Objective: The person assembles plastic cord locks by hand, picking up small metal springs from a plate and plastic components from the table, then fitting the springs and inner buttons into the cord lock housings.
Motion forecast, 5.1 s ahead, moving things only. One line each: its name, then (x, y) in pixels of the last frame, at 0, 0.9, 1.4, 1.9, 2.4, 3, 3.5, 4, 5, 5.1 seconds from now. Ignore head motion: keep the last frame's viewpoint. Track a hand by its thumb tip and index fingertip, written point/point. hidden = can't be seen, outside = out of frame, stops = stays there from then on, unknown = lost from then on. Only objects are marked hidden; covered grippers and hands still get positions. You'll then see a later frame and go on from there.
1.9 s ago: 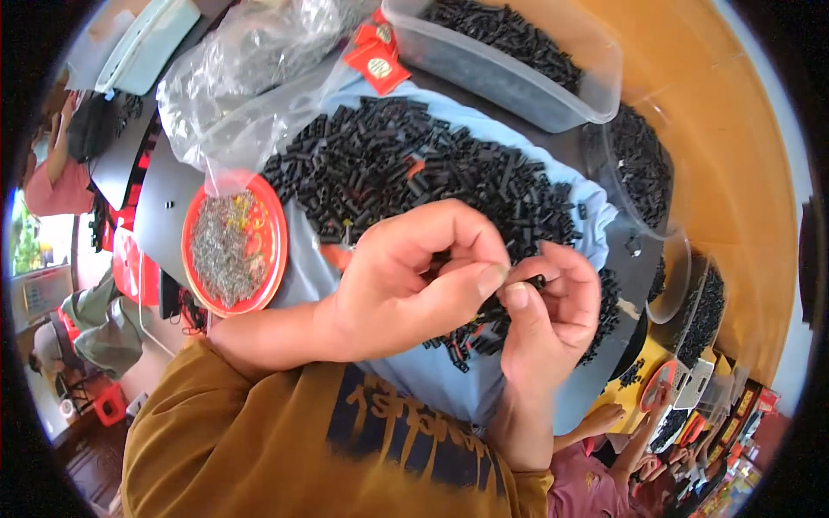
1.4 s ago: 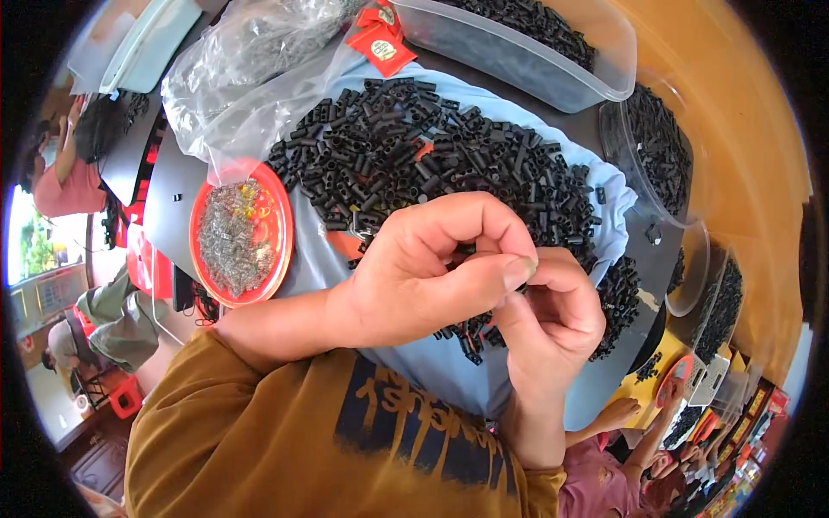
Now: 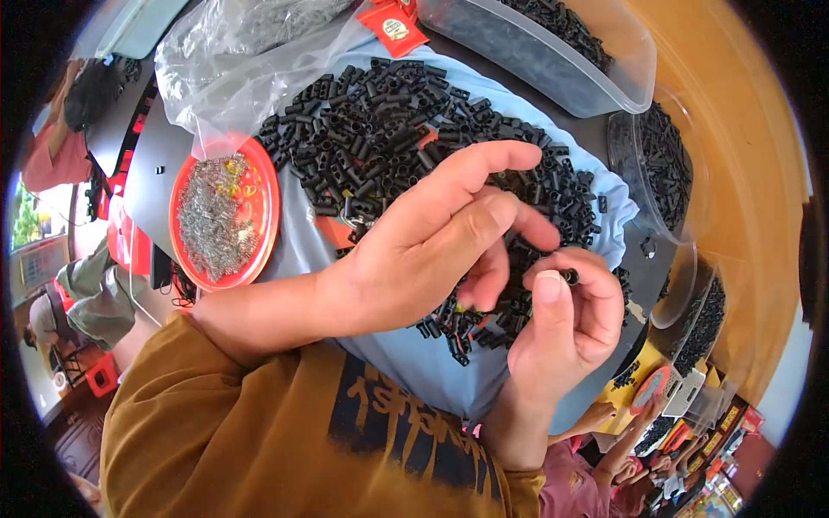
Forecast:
black cord lock housing: (569, 276) (560, 264) (543, 263) (525, 272) (520, 273) (514, 275) (518, 274) (530, 278) (524, 310) (524, 311)
black cord lock inner button: hidden (518, 194) (519, 212) hidden hidden (524, 266) hidden hidden hidden hidden
left hand: (508, 191)/(529, 160) (515, 202)/(540, 188) (525, 229)/(538, 203) (527, 256)/(550, 241) (522, 290)/(544, 276) (501, 264)/(537, 257) (504, 263)/(537, 252) (494, 285)/(549, 259) (510, 326)/(558, 275) (511, 327)/(559, 278)
right hand: (529, 281)/(557, 261) (525, 273)/(551, 248) (510, 274)/(533, 246) (494, 285)/(515, 261) (500, 308)/(509, 275) (498, 281)/(510, 268) (499, 275)/(527, 267) (510, 292)/(530, 275) (550, 310)/(514, 310) (548, 314)/(514, 312)

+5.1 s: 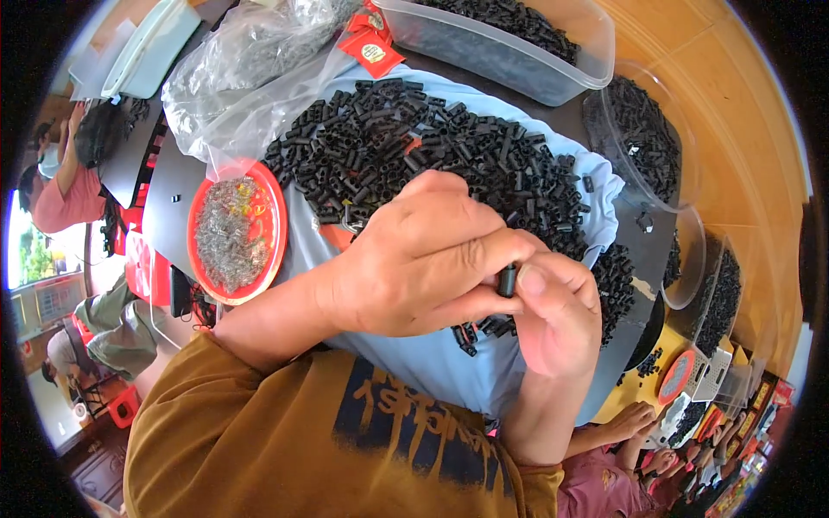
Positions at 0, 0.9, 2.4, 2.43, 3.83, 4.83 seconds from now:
black cord lock housing: (508, 281) (514, 289) hidden hidden hidden outside
left hand: (502, 303)/(533, 242) (502, 301)/(548, 250) (511, 296)/(545, 285) (510, 297)/(543, 286) (504, 217)/(530, 222) (550, 312)/(565, 306)
right hand: (531, 281)/(497, 282) (534, 281)/(517, 279) (387, 472)/(387, 444) (387, 471)/(388, 443) (510, 404)/(475, 390) outside/(423, 499)

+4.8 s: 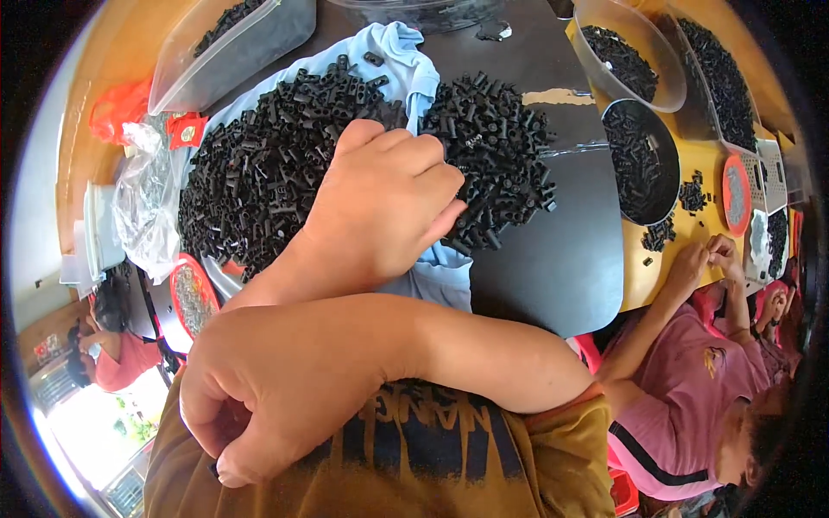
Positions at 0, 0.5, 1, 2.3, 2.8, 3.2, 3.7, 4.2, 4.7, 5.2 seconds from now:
black cord lock housing: (215, 470) (207, 456) (205, 446) (208, 453) (205, 443) (213, 301) (239, 203) (240, 214) (235, 215) (183, 418)
left hand: (441, 207)/(448, 189) (437, 209)/(445, 186) (434, 214)/(443, 191) (431, 221)/(441, 207) (445, 213)/(443, 210) (308, 186)/(297, 182) (196, 211)/(197, 186) (192, 220)/(203, 203) (207, 233)/(217, 201) (279, 184)/(306, 179)
right hand: (252, 484)/(253, 461) (236, 465)/(247, 447) (235, 465)/(246, 443) (238, 459)/(250, 441) (231, 457)/(243, 433) (214, 351)/(212, 321) (241, 231)/(242, 217) (245, 240)/(235, 216) (240, 247)/(226, 219) (218, 426)/(235, 404)

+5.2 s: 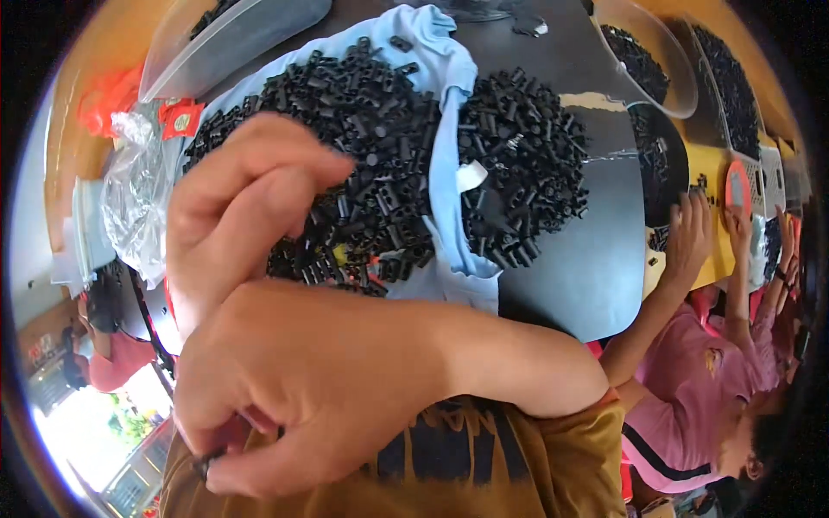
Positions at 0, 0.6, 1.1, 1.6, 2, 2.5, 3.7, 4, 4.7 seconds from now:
black cord lock housing: (207, 464) (211, 499) (212, 504) (208, 493) (207, 493) (197, 484) (226, 231) (239, 213) (232, 237)
black cord lock inner button: hidden hidden hidden hidden hidden hidden (194, 163) (186, 203) (191, 223)
left hand: (310, 187)/(335, 180) (488, 202)/(503, 189) (506, 206)/(517, 192) (510, 209)/(511, 203) (499, 202)/(516, 187) (499, 206)/(522, 197) (176, 175)/(188, 141) (174, 217)/(185, 178) (181, 239)/(189, 207)
right hand: (251, 469)/(263, 439) (262, 494)/(272, 460) (255, 498)/(268, 485) (249, 508)/(249, 479) (247, 504)/(254, 477) (240, 500)/(245, 473) (230, 259)/(226, 251) (244, 242)/(233, 224) (232, 253)/(229, 248)

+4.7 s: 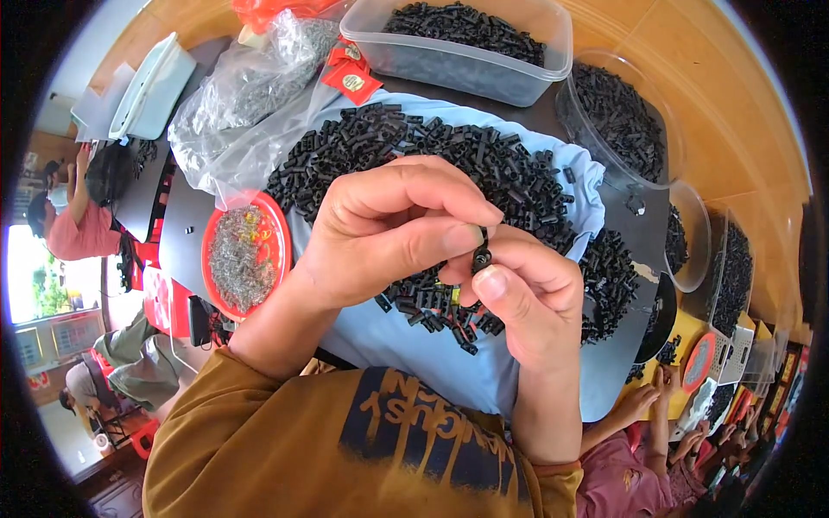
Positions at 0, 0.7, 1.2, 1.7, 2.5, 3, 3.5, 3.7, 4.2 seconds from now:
black cord lock housing: (481, 262) (474, 272) (477, 277) (468, 294) (478, 276) (482, 265) (493, 262) (496, 267) (491, 273)
black cord lock inner button: (483, 237) (477, 254) (481, 253) (469, 280) (482, 254) (489, 247) hidden hidden hidden
left hand: (461, 239)/(480, 221) (461, 255)/(481, 241) (460, 252)/(484, 242) (448, 274)/(475, 272) (463, 249)/(491, 237) (465, 262)/(501, 233) (488, 286)/(514, 229) (490, 289)/(518, 230) (481, 288)/(510, 227)
right hand: (480, 275)/(459, 263) (478, 277)/(451, 272) (502, 278)/(440, 273) (498, 292)/(431, 288) (506, 270)/(442, 271) (507, 259)/(453, 268) (518, 260)/(462, 261) (519, 266)/(467, 265) (518, 270)/(470, 263)

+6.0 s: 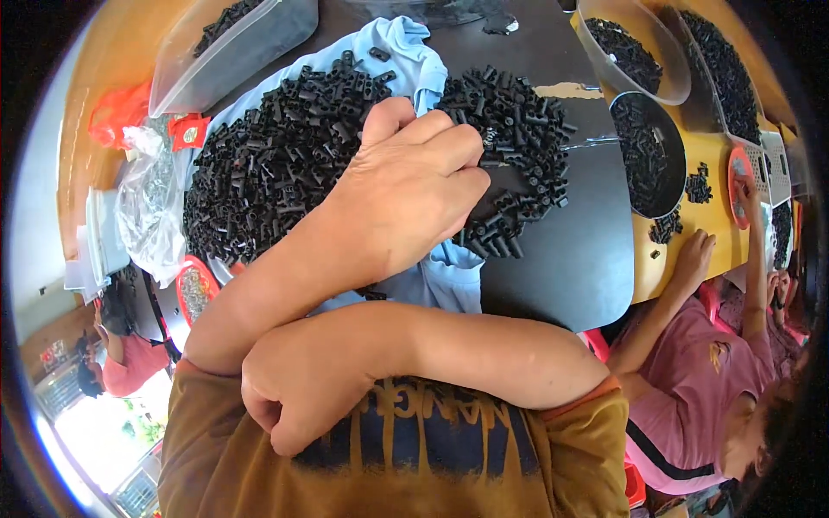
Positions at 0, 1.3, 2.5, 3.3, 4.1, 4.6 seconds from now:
black cord lock housing: hidden (371, 320) (341, 284) (309, 313) (257, 321) (238, 326)
small metal spring: hidden hidden hidden hidden (189, 296) (211, 328)
left hand: (452, 208)/(474, 185) (354, 308)/(380, 312) (307, 308)/(313, 285) (206, 290)/(202, 281) (184, 302)/(189, 299) (211, 333)/(209, 326)
right hand: (289, 439)/(293, 434) (547, 224)/(555, 203) (369, 292)/(357, 266) (315, 324)/(301, 300) (269, 342)/(246, 315) (246, 348)/(229, 322)

